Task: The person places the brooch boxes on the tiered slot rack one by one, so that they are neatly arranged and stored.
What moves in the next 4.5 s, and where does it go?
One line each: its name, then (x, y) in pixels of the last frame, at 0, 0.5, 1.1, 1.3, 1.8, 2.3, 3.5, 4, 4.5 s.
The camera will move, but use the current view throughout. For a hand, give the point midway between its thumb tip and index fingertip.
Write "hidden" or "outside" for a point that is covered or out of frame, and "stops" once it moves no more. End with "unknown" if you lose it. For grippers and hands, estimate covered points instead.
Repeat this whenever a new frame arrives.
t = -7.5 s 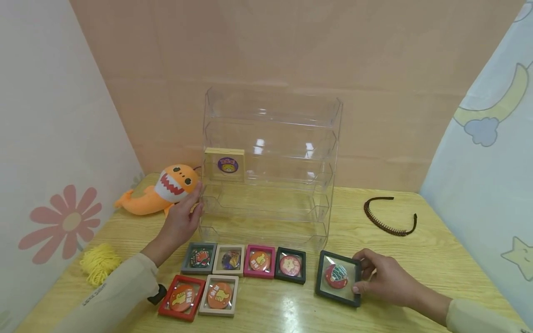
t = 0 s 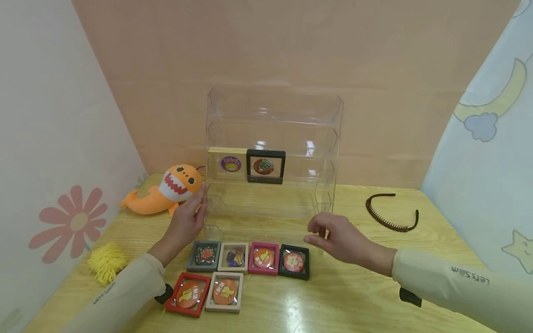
small black brooch box with red star badge: (294, 262) (294, 262) (294, 263) (299, 266) (301, 270) (304, 272) (311, 238) (300, 218) (287, 202)

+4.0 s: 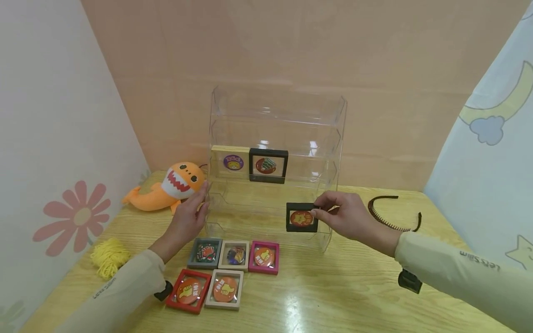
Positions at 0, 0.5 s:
small black brooch box with red star badge: (301, 217) (289, 202)
right hand: (318, 214) (306, 199)

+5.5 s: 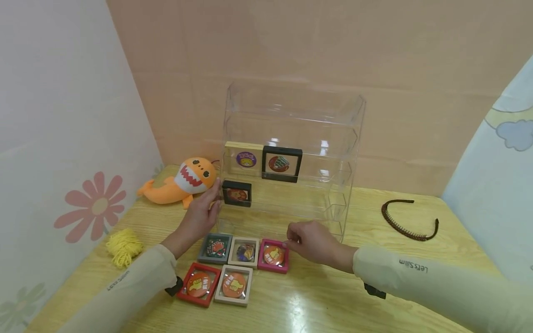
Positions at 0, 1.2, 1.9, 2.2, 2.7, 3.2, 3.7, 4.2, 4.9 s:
pink brooch box: (274, 255) (276, 259) (281, 268) (281, 268) (282, 269) (283, 269) (285, 268) (285, 266) (288, 263)

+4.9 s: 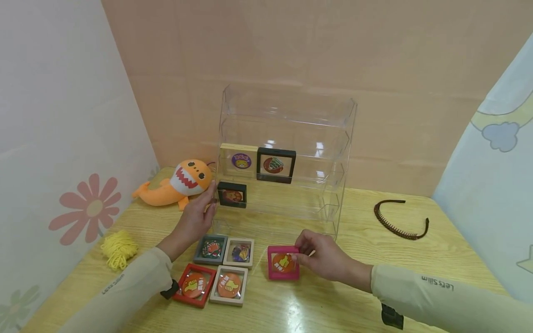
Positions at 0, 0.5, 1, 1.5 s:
pink brooch box: (283, 263) (284, 251) (281, 233) (277, 217)
right hand: (298, 258) (299, 247) (297, 231) (294, 216)

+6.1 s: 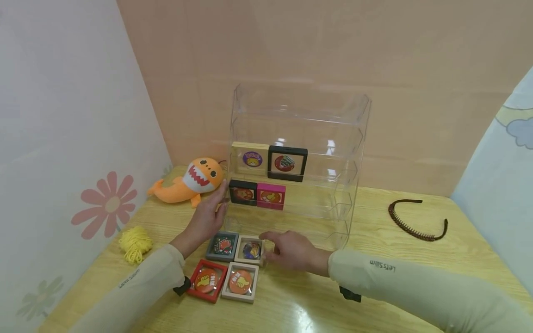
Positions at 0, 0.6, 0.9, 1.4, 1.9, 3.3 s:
beige brooch box with blue badge: (250, 250) (251, 250) (254, 251) (261, 255) (279, 264) (289, 276)
right hand: (264, 250) (261, 250) (263, 250) (270, 255) (288, 263) (304, 276)

